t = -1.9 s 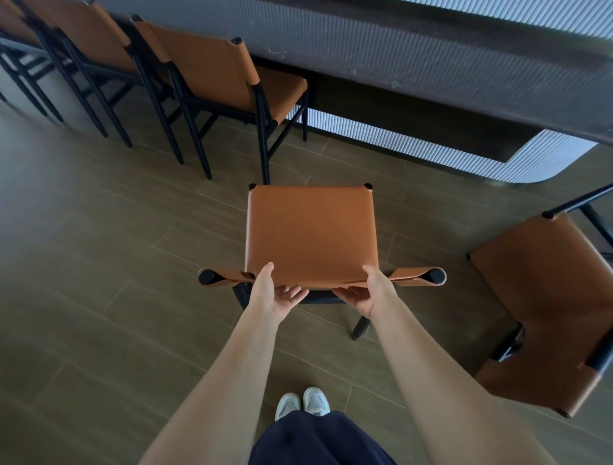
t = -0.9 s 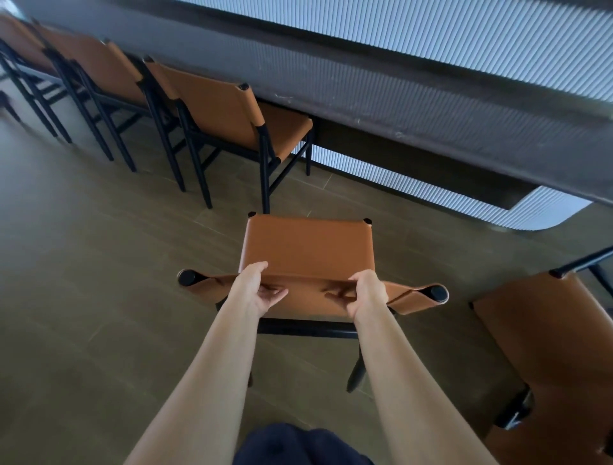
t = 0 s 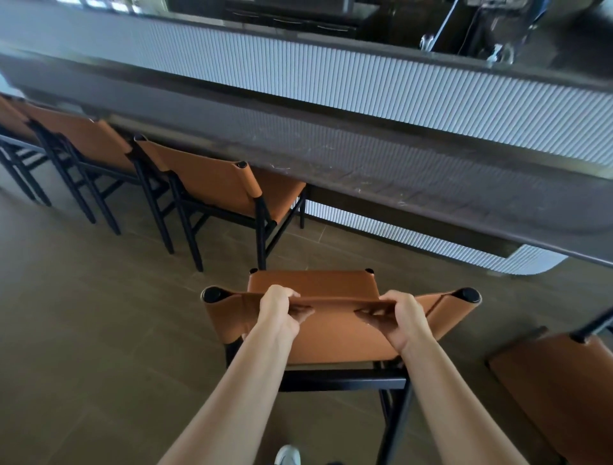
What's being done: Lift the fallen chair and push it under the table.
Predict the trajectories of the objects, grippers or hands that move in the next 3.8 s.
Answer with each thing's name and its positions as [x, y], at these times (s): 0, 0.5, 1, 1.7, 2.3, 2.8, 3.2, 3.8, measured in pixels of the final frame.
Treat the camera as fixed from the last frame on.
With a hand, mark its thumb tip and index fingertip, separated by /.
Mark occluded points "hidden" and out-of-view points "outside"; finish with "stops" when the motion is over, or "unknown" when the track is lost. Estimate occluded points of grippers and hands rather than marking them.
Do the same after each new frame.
tan leather chair with black frame: [330, 324] [331, 296] [334, 287] [346, 267] [381, 210] [393, 176] [388, 174] [374, 190]
left hand: [302, 298]/[303, 295] [300, 267]/[300, 268] [298, 259]/[299, 262] [315, 235]/[317, 229] [354, 185]/[356, 186] [365, 164]/[366, 157] [366, 165]/[367, 158] [361, 181]/[356, 188]
right hand: [378, 304]/[375, 297] [373, 275]/[370, 269] [371, 264]/[368, 258] [389, 247]/[389, 240] [423, 201]/[427, 193] [422, 174]/[425, 169] [418, 179]/[420, 177] [411, 203]/[414, 202]

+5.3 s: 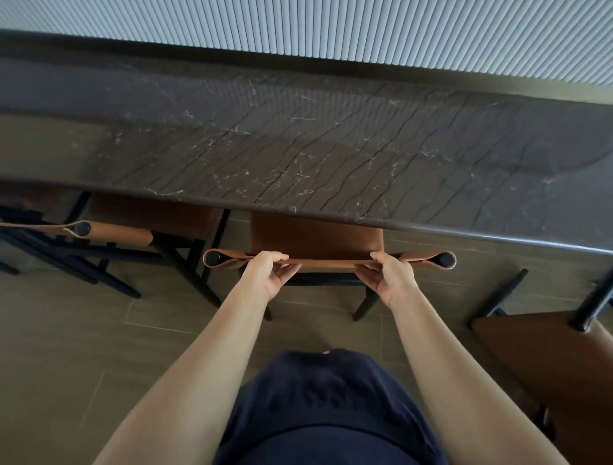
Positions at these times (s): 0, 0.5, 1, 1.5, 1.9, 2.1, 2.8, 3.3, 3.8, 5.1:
tan leather chair with black frame: [318, 251] [324, 252] [328, 249] [409, 314] stops
left hand: [290, 260]/[287, 252] [285, 256]/[286, 252] [302, 264]/[302, 259] [339, 278]/[348, 274] [432, 337]/[442, 326] [509, 393]/[525, 385] outside outside outside outside
right hand: [368, 256]/[370, 255] [379, 256]/[376, 260] [393, 262]/[383, 263] [429, 305]/[422, 293] [533, 427]/[526, 403] outside outside outside outside outside

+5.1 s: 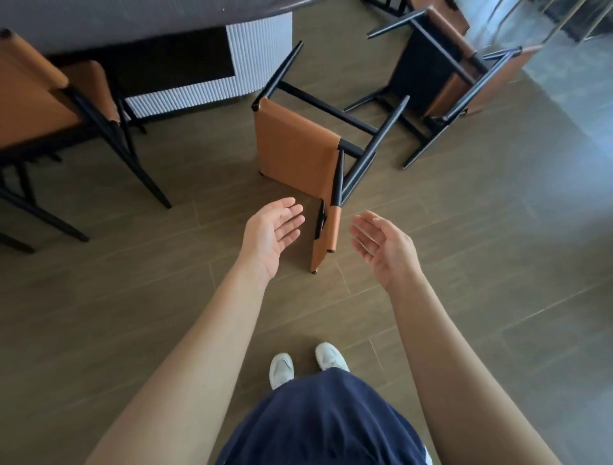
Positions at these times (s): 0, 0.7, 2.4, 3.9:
tan leather chair with black frame: [321, 163] [321, 163] [322, 180] [339, 172]
left hand: [286, 211]/[295, 201] [313, 237]/[317, 229] [319, 261]/[319, 256] [320, 259]/[318, 256]
right hand: [372, 221]/[360, 215] [364, 232]/[359, 231] [323, 256]/[326, 240] [342, 238]/[337, 231]

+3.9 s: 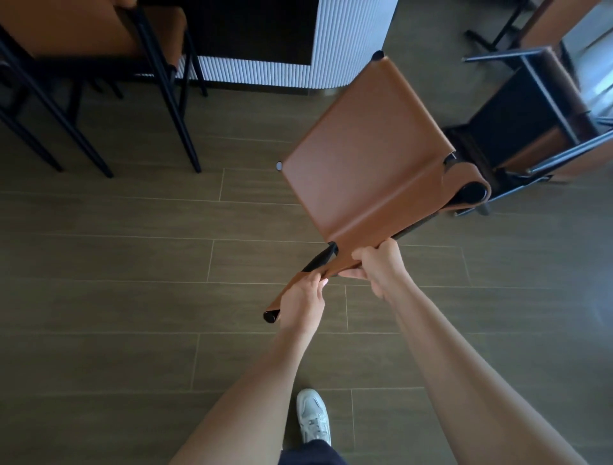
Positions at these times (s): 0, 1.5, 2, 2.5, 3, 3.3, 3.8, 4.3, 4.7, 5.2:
tan leather chair with black frame: [383, 182] [433, 142] [441, 144] [435, 158] [439, 161] [441, 167] [433, 166] [431, 158] [437, 141] [458, 111]
left hand: [320, 275]/[321, 271] [439, 66]/[441, 75] [440, 92]/[442, 105] [424, 131]/[426, 135] [419, 118]/[418, 133] [436, 110]/[420, 127] [419, 124]/[407, 137] [422, 125]/[416, 123] [448, 82]/[436, 87] [476, 17]/[469, 16]
right hand: [357, 258]/[355, 248] [490, 98]/[486, 98] [484, 125]/[482, 123] [474, 151]/[473, 150] [508, 157]/[490, 172] [509, 161]/[503, 166] [494, 160]/[496, 165] [500, 155]/[497, 161] [522, 119]/[517, 126] [552, 49]/[556, 51]

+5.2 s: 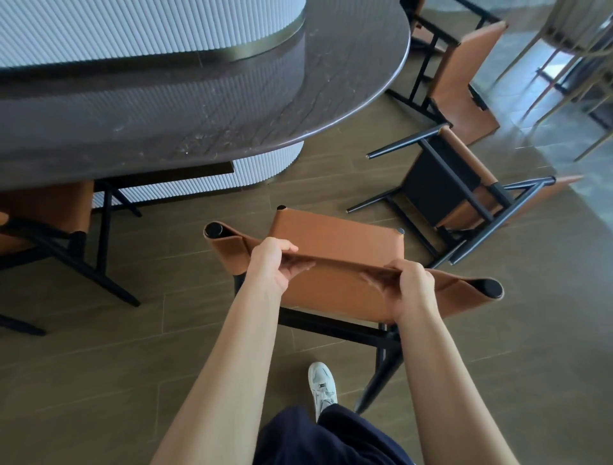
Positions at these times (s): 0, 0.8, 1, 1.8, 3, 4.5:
tan leather chair with black frame: [335, 283] [304, 236] [273, 222] [212, 196] [221, 195] [207, 195]
left hand: [297, 254]/[295, 244] [250, 187]/[247, 177] [207, 164]/[207, 155] [143, 152]/[136, 145] [142, 144]/[145, 149] [142, 158]/[137, 152]
right hand: [380, 269]/[388, 263] [337, 180]/[343, 173] [292, 153]/[296, 143] [217, 137]/[220, 129] [213, 134]/[215, 129] [205, 149]/[215, 146]

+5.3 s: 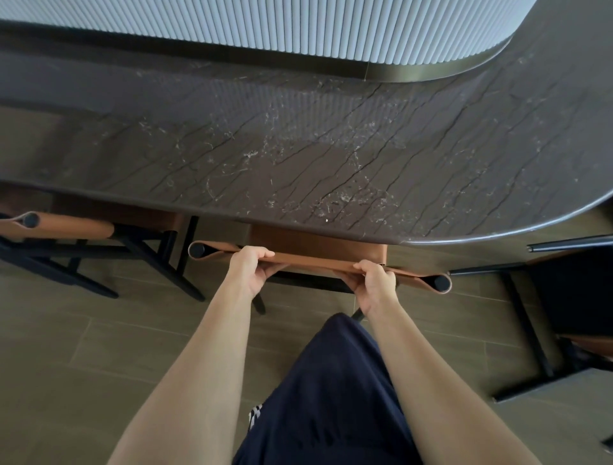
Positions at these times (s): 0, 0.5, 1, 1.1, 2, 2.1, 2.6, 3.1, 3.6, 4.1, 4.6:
tan leather chair with black frame: [316, 257] [315, 255] [316, 257] [317, 256] [301, 253] [301, 253] [301, 253] [301, 253] [301, 253] [301, 253] hidden
left hand: [272, 257]/[271, 248] [271, 258]/[270, 248] [277, 252]/[275, 251] [279, 255]/[280, 256] [438, 404]/[421, 367] [467, 423]/[450, 382] outside/[602, 450] outside outside outside outside
right hand: [353, 265]/[365, 261] [352, 266]/[362, 259] [351, 266]/[358, 262] [352, 265]/[352, 267] [604, 455]/[578, 426] outside outside outside outside outside outside

